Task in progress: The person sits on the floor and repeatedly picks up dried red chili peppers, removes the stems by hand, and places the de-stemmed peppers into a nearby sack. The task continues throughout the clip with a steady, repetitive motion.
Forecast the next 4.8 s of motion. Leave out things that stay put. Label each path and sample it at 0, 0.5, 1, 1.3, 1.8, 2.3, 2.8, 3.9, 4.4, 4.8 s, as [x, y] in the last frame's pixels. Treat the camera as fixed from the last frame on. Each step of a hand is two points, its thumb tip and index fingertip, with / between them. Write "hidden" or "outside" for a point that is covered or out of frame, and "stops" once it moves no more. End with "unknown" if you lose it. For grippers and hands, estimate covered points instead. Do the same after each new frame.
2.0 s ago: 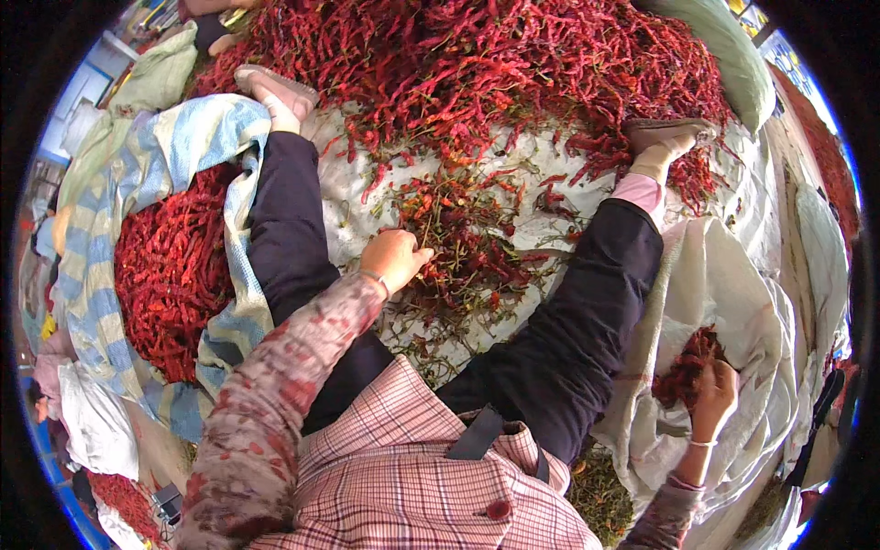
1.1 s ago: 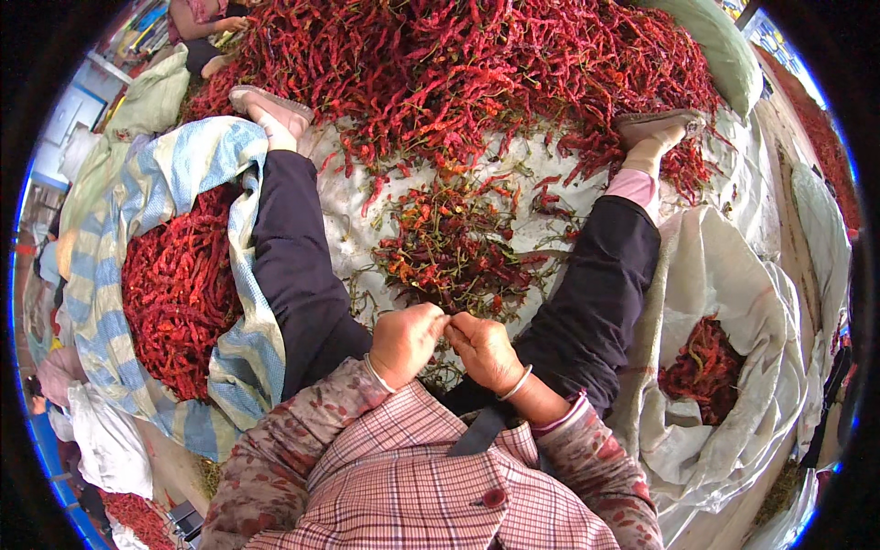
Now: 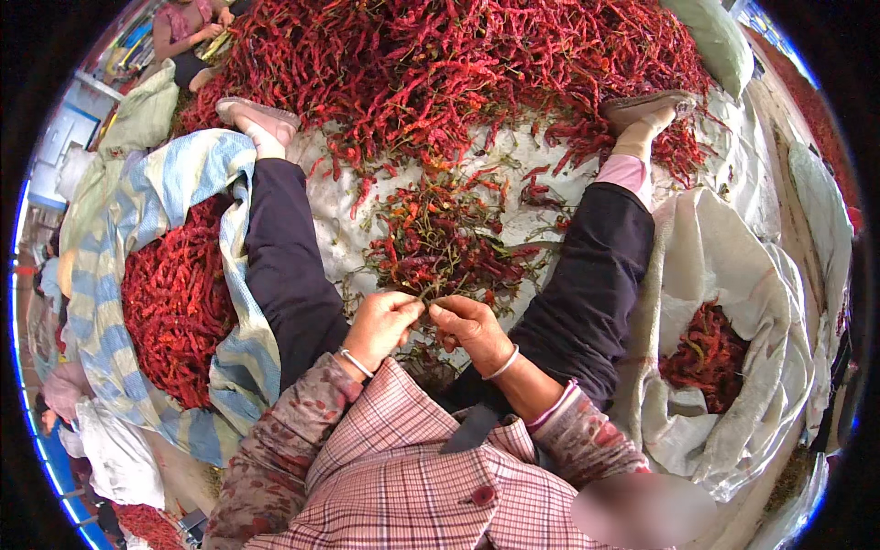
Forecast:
red chili pepper with pale orange end: hidden hidden hidden [383, 251] [395, 282] [430, 297] [448, 308] hidden hidden hidden
left hand: [420, 306]/[422, 314] [428, 314]/[418, 320] [402, 321]/[390, 326] [412, 281]/[401, 278] [385, 278]/[395, 282] [425, 309]/[426, 303] [441, 317]/[446, 311] [291, 270]/[287, 265] [396, 254]/[387, 259] [394, 246]/[388, 248]
right hand: [437, 307]/[429, 310] [426, 337]/[429, 338] [405, 380]/[418, 376] [441, 326]/[437, 333] [446, 311]/[445, 324] [441, 305]/[440, 306] [459, 299]/[456, 303] [448, 313]/[444, 314] [444, 305]/[440, 310] [444, 306]/[441, 309]

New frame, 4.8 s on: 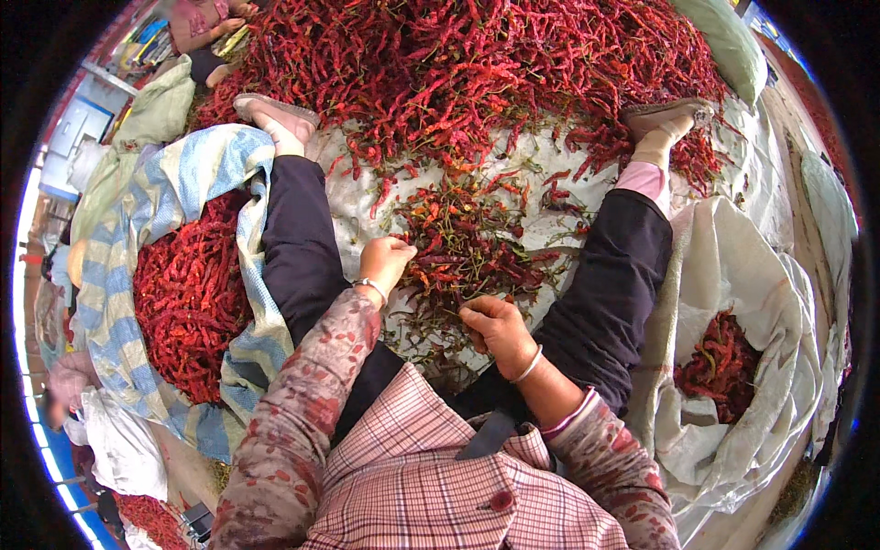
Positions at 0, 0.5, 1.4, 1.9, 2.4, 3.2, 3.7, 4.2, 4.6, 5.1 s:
long orange-red chili pepper: hidden hidden hidden hidden [450, 254] [497, 284] [480, 281] [461, 294] [494, 272] [490, 274]
slim red chili pepper: [401, 238] [412, 254] hidden hidden hidden hidden hidden hidden hidden hidden
left hand: [414, 249]/[408, 251] [406, 239]/[408, 242] [196, 281]/[193, 276] [397, 281]/[392, 271] [432, 309]/[430, 315] [379, 320]/[372, 325] [410, 300]/[411, 299] [454, 326]/[464, 310] [472, 308]/[467, 302] [408, 312]/[399, 309]
right hand: [463, 310]/[460, 313] [473, 308]/[468, 312] [481, 303]/[476, 308] [476, 306]/[473, 312] [465, 303]/[461, 307] [479, 313]/[485, 319] [464, 306]/[473, 314] [455, 320]/[449, 324] [483, 292]/[478, 296] [479, 297]/[479, 304]

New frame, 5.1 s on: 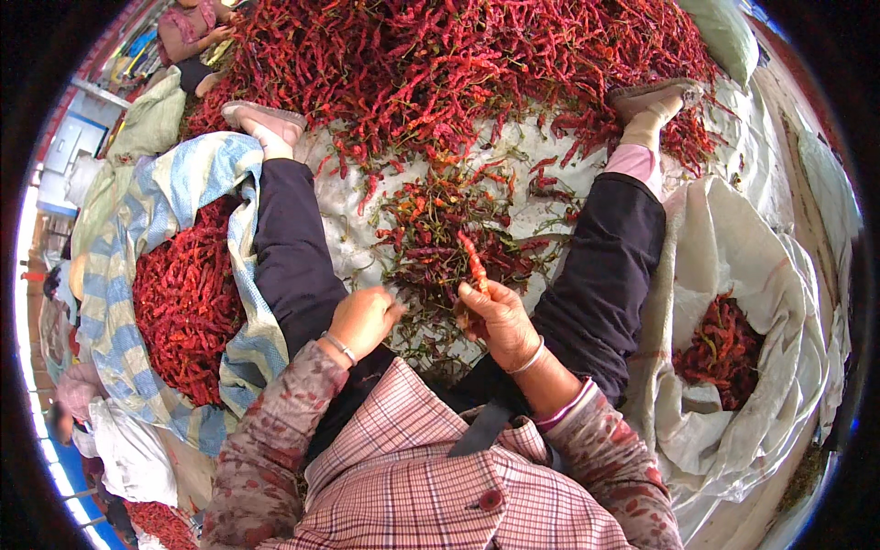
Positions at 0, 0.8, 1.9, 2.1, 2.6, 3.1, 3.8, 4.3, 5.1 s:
long orange-red chili pepper: [476, 264] [483, 271] [478, 268] [504, 258] [456, 290] [451, 303] [469, 276] [481, 270] [499, 269]
dark purplish chili pepper: hidden [402, 256] [431, 296] hidden hidden hidden hidden hidden hidden
dark red chili pepper with curved stem: hidden hidden hidden [388, 283] [445, 352] hidden hidden hidden hidden
left hand: [397, 307]/[388, 304] [395, 271]/[396, 274] [444, 305]/[443, 314] [402, 289]/[397, 296] [458, 325]/[462, 335] [438, 299]/[435, 306] [390, 244]/[374, 239] [389, 247]/[378, 242] [390, 242]/[385, 241]
right hand: [465, 288]/[466, 295] [457, 293]/[458, 300] [457, 297]/[458, 297] [477, 292]/[476, 292] [447, 314]/[447, 311] [444, 325]/[447, 321] [450, 308]/[459, 299] [460, 301]/[468, 294] [473, 296]/[484, 292]

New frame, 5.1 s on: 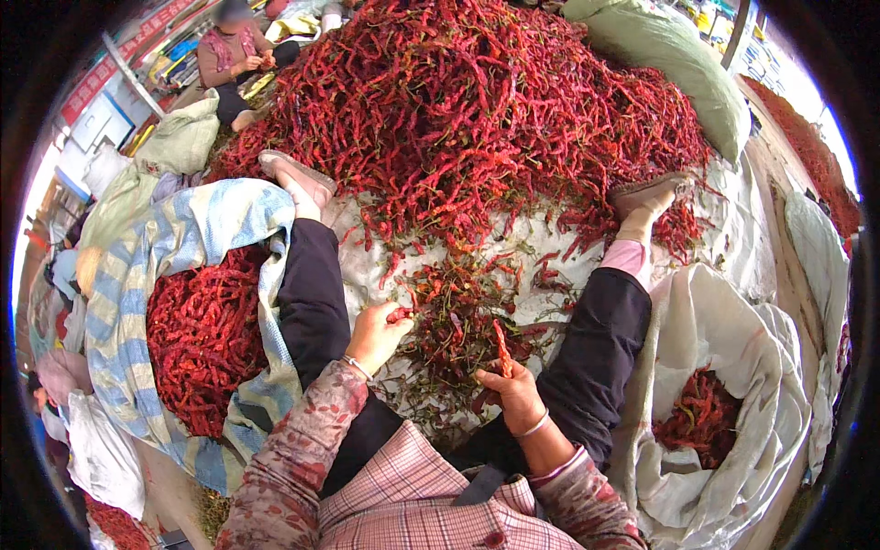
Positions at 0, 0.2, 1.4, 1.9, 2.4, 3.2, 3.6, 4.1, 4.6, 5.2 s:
long orange-red chili pepper: [503, 349] [510, 344] [491, 347] [495, 349] [525, 340] [523, 340] [503, 349] [514, 345] [499, 346] [526, 344]
red chili pepper with pale patch: [399, 315] [409, 316] [468, 364] [468, 369] [501, 357] [496, 356] [484, 358] hidden hidden hidden
small dark red chili pepper: hidden hidden hidden hidden hidden [414, 327] [468, 370] hidden hidden hidden
left hand: [410, 317]/[405, 316] [418, 326]/[421, 325] [459, 360]/[465, 355] [463, 365]/[464, 352] [383, 332]/[378, 317] [414, 313]/[415, 317] [473, 369]/[474, 370] [436, 310]/[427, 308] [463, 376]/[457, 377] [472, 392]/[473, 391]
right hand: [479, 372]/[488, 368] [485, 364]/[495, 363] [463, 373]/[463, 369] [469, 379]/[474, 371] [496, 371]/[496, 355] [494, 367]/[495, 354] [477, 371]/[473, 361] [482, 364]/[486, 360] [474, 373]/[475, 366] [497, 355]/[499, 358]

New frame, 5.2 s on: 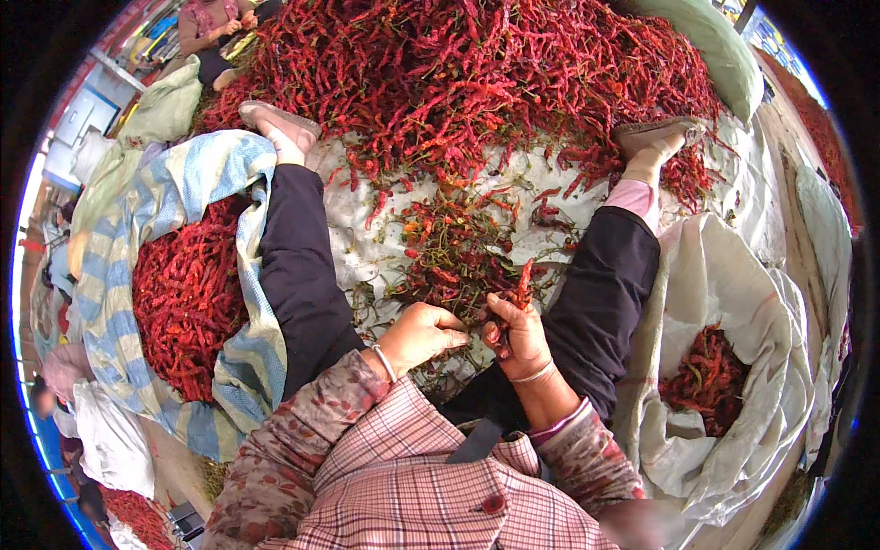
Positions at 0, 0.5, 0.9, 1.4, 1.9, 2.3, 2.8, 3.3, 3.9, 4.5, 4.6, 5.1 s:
long orange-red chili pepper: [524, 285] [464, 309] [471, 298] [489, 294] [490, 288] [505, 283] [515, 286] [506, 285] [502, 283] [508, 283] [484, 283] [496, 286]
yellow-orange chili pepper: hidden hidden hidden [413, 230] [406, 225] [436, 280] hidden hidden hidden hidden hidden hidden
plump red chili pepper: hidden hidden hidden hidden hidden hidden hidden hidden hidden [418, 278] [458, 311] [466, 311]
left hand: [465, 337]/[467, 336] [439, 329]/[434, 330] [409, 227]/[402, 226] [408, 238]/[403, 241] [406, 229]/[403, 226] [431, 295]/[433, 294] [424, 273]/[420, 267] [409, 253]/[404, 253] [404, 253]/[400, 246] [407, 278]/[406, 279] [444, 310]/[442, 311] [459, 328]/[464, 334]
right hand: [492, 297]/[495, 299] [452, 345]/[459, 351] [451, 331]/[455, 331] [463, 320]/[474, 324] [462, 316]/[469, 315] [475, 299]/[472, 299] [487, 301]/[488, 300] [480, 304]/[482, 303] [474, 306]/[477, 307] [478, 307]/[478, 305] [463, 317]/[460, 314] [470, 318]/[467, 310]

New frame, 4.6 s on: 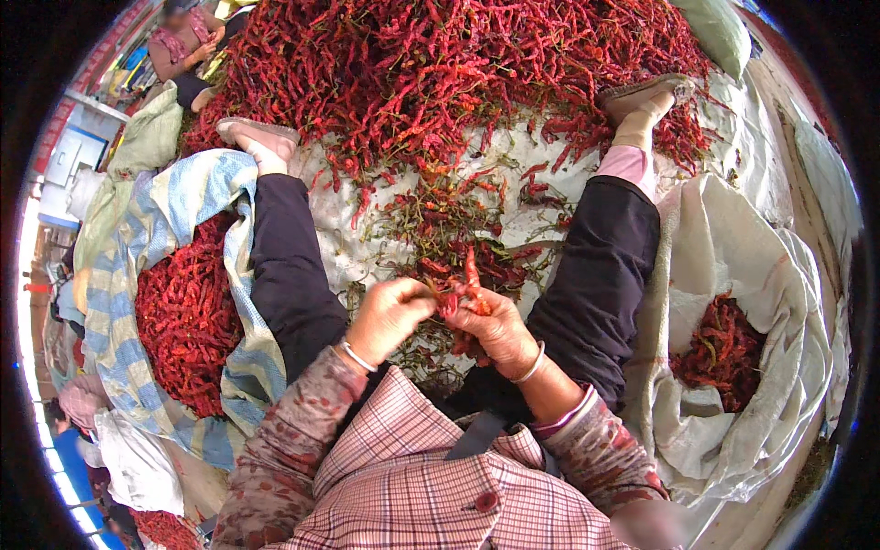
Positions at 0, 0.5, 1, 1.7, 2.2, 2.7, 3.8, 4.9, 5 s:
long orange-red chili pepper: [472, 271] [484, 273] [491, 274] hidden hidden hidden hidden hidden hidden
plump red chili pepper: [448, 302] [456, 301] [445, 304] [406, 290] [199, 325] hidden hidden hidden hidden
left hand: [434, 303]/[434, 304] [450, 320]/[457, 325] [432, 295]/[444, 295] [387, 280]/[402, 281] [190, 328]/[192, 323] [297, 321]/[296, 314] [392, 281]/[391, 273] [394, 281]/[391, 278] [388, 278]/[383, 279]
right hand: [451, 309]/[451, 305] [460, 309]/[457, 300] [467, 305]/[464, 299] [638, 306]/[645, 294] [729, 325]/[730, 330] [593, 294]/[595, 288] [448, 333]/[458, 325] [433, 330]/[443, 324] [441, 327]/[448, 323]

